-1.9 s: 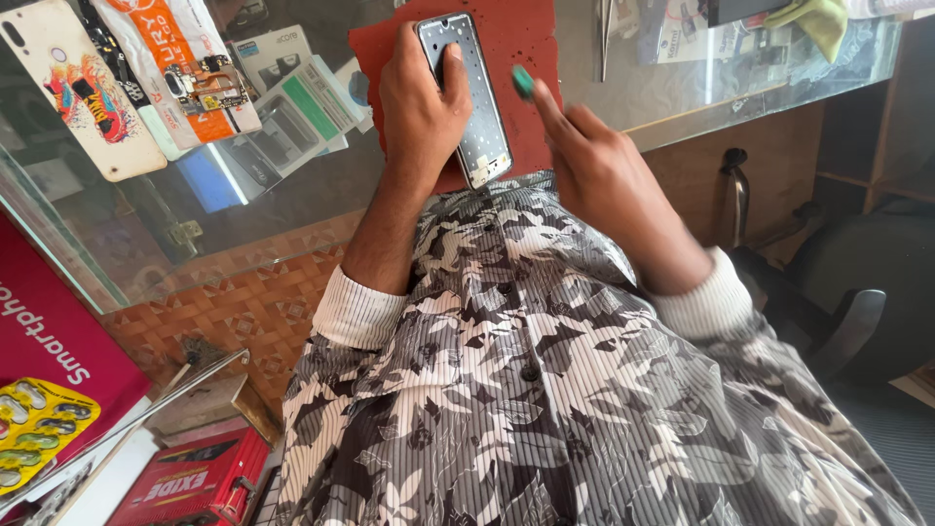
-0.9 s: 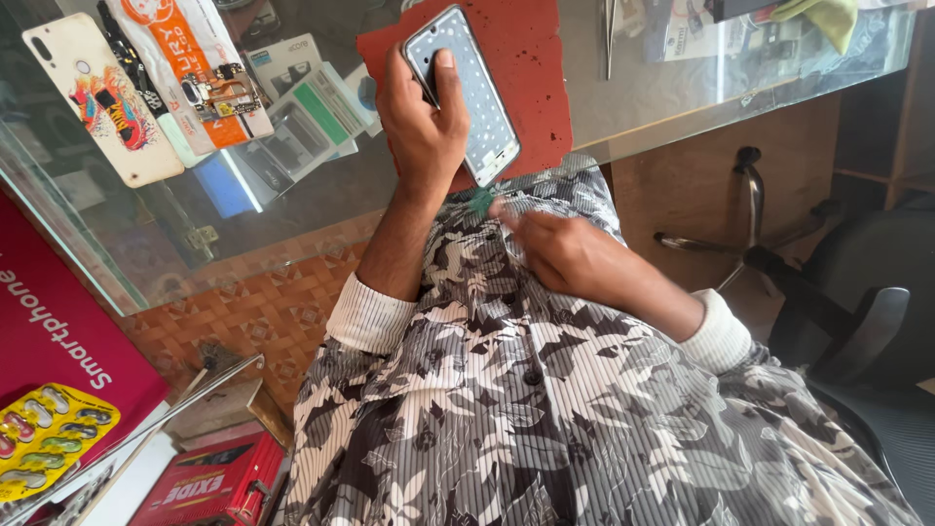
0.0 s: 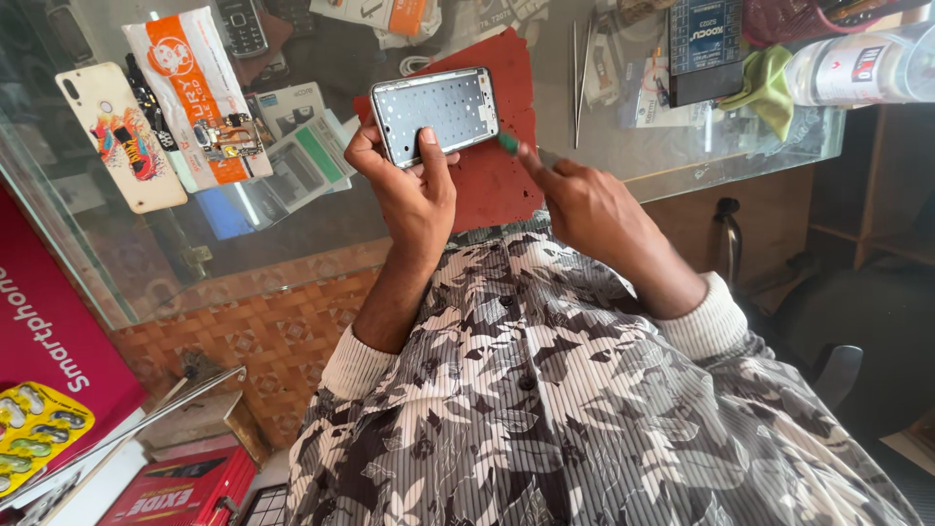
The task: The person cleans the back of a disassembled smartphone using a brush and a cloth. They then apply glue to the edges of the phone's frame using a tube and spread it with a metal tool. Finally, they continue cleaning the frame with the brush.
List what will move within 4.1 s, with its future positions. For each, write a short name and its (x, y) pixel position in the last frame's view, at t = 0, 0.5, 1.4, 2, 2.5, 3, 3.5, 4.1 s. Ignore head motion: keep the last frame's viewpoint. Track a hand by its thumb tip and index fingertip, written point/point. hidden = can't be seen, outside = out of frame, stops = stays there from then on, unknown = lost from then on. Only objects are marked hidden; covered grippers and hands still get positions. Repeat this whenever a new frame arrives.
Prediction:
smartphone frame: (434, 114) (433, 113) (440, 111) (462, 138) (500, 157) (459, 148) stops
green toothbrush: (544, 171) (507, 115) (536, 178) (577, 127) stops
small grimy glue bottle with nozzle: (637, 9) (637, 9) (637, 9) (637, 9) (669, 11) (549, 137) (530, 138) (534, 148)
left hand: (432, 133)/(390, 124) (433, 131)/(390, 124) (431, 136)/(398, 125) (424, 164)/(390, 141) (496, 166)/(460, 132) (460, 132)/(441, 129) (458, 134)/(448, 104) (458, 132)/(450, 109)
right hand: (557, 194)/(523, 145) (514, 123)/(499, 62) (540, 179)/(527, 127) (635, 73)/(692, 34) (640, 24)/outside (538, 153)/(555, 105) (520, 149)/(533, 100) (530, 165)/(541, 119)

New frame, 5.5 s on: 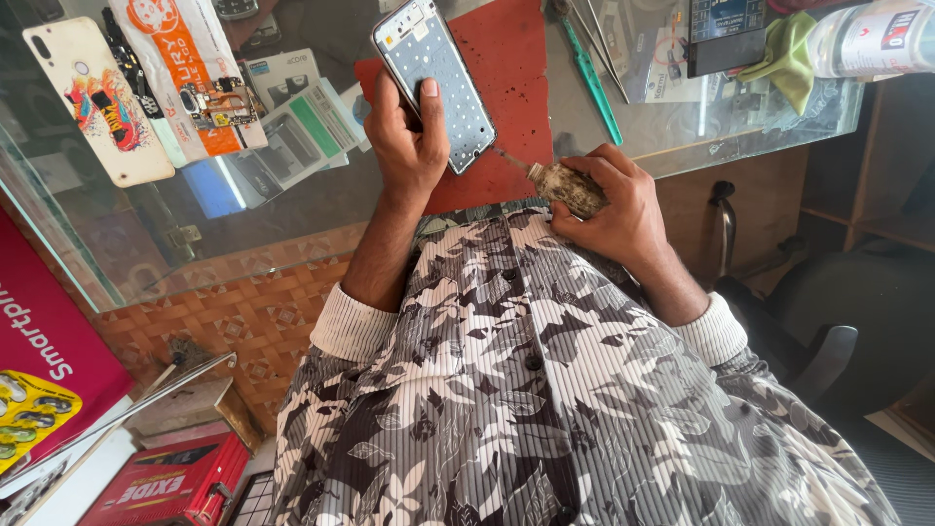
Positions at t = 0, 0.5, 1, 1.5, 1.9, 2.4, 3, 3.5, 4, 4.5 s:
smartphone frame: (434, 85) (425, 80) (454, 111) (465, 112) (470, 112) (462, 111) (460, 107) (459, 106) (455, 105) (433, 140)
green toothbrush: (589, 76) (589, 76) (589, 76) (589, 76) (590, 13) (462, 76) (469, 99) (527, 147) (530, 214) (492, 156)
small grimy glue bottle with nozzle: (570, 187) (584, 172) outside outside outside outside hidden hidden hidden hidden
left hand: (430, 85)/(422, 69) (412, 62)/(411, 56) (451, 93)/(439, 84) (461, 89)/(449, 81) (466, 94)/(430, 35) (456, 88)/(423, 29) (454, 85)/(422, 29) (453, 86)/(423, 34) (448, 83)/(419, 37) (453, 149)/(369, 93)
right hand: (560, 208)/(568, 161) (578, 193)/(583, 146) (664, 1)/outside (589, 78)/(613, 66) (596, 55)/(600, 32) (503, 97)/(479, 45) (522, 124)/(494, 72) (583, 170)/(558, 120) (576, 219)/(537, 182) (542, 166)/(516, 118)

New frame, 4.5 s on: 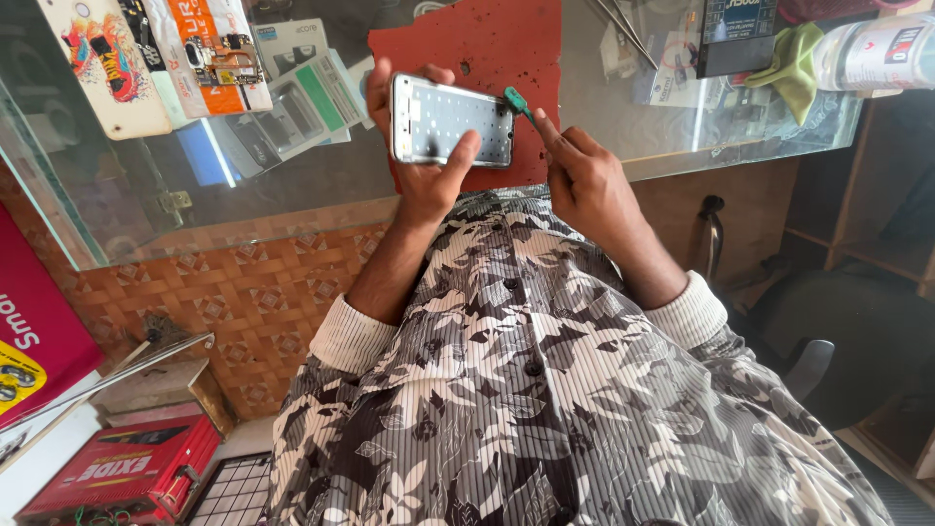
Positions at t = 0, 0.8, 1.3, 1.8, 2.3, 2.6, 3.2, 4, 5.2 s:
smartphone frame: (451, 124) (452, 131) (451, 128) (455, 134) (458, 129) (456, 131) (446, 106) (451, 111) (457, 124)
green toothbrush: (548, 139) (536, 109) (536, 105) (548, 132) (554, 139) (555, 138) (546, 118) (569, 108) (560, 172)
left hand: (471, 135)/(390, 69) (469, 124)/(421, 96) (468, 121)/(419, 89) (471, 125)/(426, 96) (475, 124)/(431, 93) (476, 122)/(431, 92) (459, 103)/(419, 55) (467, 109)/(427, 63) (473, 120)/(433, 87)
right hand: (556, 161)/(536, 109) (548, 141)/(531, 82) (546, 137)/(527, 81) (556, 157)/(537, 99) (561, 165)/(543, 109) (562, 164)/(543, 107) (565, 142)/(532, 94) (581, 140)/(560, 84) (567, 202)/(551, 143)

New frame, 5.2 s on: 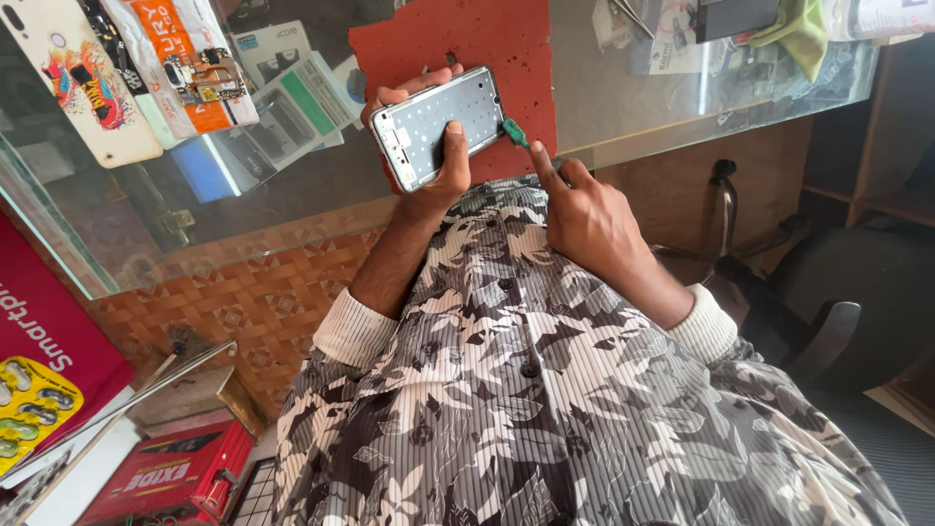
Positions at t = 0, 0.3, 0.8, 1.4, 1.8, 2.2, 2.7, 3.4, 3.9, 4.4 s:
smartphone frame: (438, 127) (439, 125) (439, 128) (429, 107) (426, 96) (458, 108) (456, 108) (454, 99) (427, 131) (430, 128)
green toothbrush: (549, 167) (555, 175) (538, 118) (554, 117) (556, 109) (491, 80) (483, 76) (488, 74) (538, 70) (493, 79)
left hand: (456, 121)/(410, 93) (456, 119)/(408, 90) (457, 120)/(411, 91) (446, 105)/(399, 59) (442, 94)/(398, 35) (462, 93)/(457, 34) (462, 93)/(461, 31) (458, 90)/(458, 31) (425, 105)/(437, 67) (440, 87)/(419, 58)
right hand: (559, 196)/(538, 138) (566, 195)/(543, 138) (549, 152)/(526, 91) (564, 136)/(533, 85) (577, 138)/(541, 87) (511, 116)/(476, 52) (502, 113)/(463, 51) (505, 106)/(470, 46) (556, 97)/(525, 41) (516, 105)/(474, 58)

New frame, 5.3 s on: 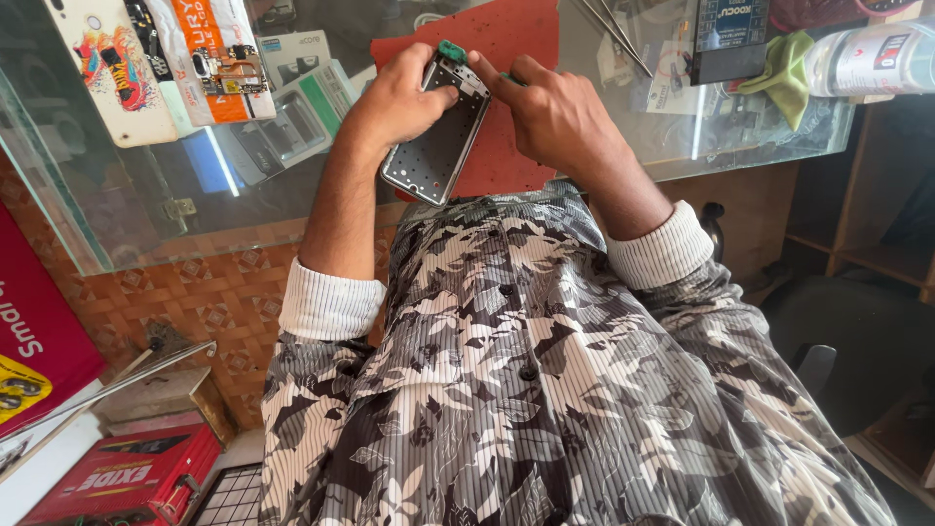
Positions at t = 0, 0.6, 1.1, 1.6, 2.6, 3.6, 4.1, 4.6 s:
smartphone frame: (437, 130) (451, 100) (459, 101) (455, 95) (432, 67) (444, 80) stops
green toothbrush: (501, 76) (529, 72) (533, 149) (529, 133) (560, 161) (552, 140) (550, 144) (565, 115)
left hand: (452, 95)/(438, 66) (446, 68)/(397, 14) (449, 66)/(418, 6) (443, 61)/(410, 9) (417, 66)/(352, 51) (445, 99)/(367, 61) (453, 101)/(382, 68) (438, 110)/(377, 66)
right hand: (520, 100)/(477, 57) (541, 99)/(519, 38) (550, 170)/(522, 124) (544, 152)/(515, 100) (572, 191)/(550, 133) (557, 162)/(536, 110) (559, 167)/(542, 105) (559, 153)/(560, 92)

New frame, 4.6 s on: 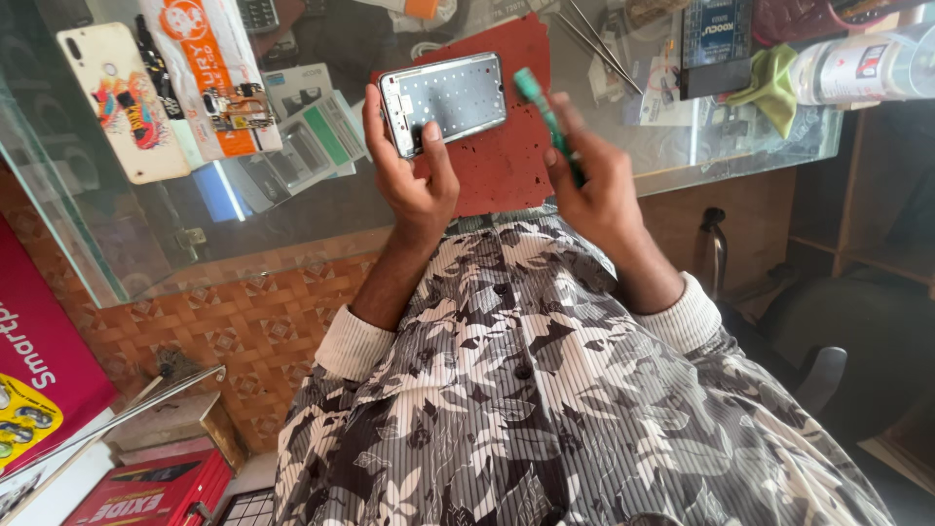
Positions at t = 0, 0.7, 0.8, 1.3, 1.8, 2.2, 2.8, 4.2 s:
smartphone frame: (443, 102) (523, 65) (517, 88) (471, 132) (469, 133) (464, 127) (457, 111) (470, 131)
green toothbrush: (554, 129) outside (570, 3) (516, 90) (508, 114) (562, 165) (541, 204) (551, 195)
left hand: (431, 128)/(372, 90) (404, 110)/(443, 115) (408, 94)/(446, 90) (461, 81)/(450, 75) (456, 80)/(448, 72) (452, 78)/(445, 70) (443, 64)/(430, 51) (465, 78)/(455, 67)
right hand: (549, 165)/(547, 107) (566, 45)/(564, 45) (558, 58)/(553, 50) (524, 113)/(518, 55) (515, 132)/(494, 76) (574, 200)/(544, 146) (555, 227)/(529, 172) (558, 214)/(525, 170)

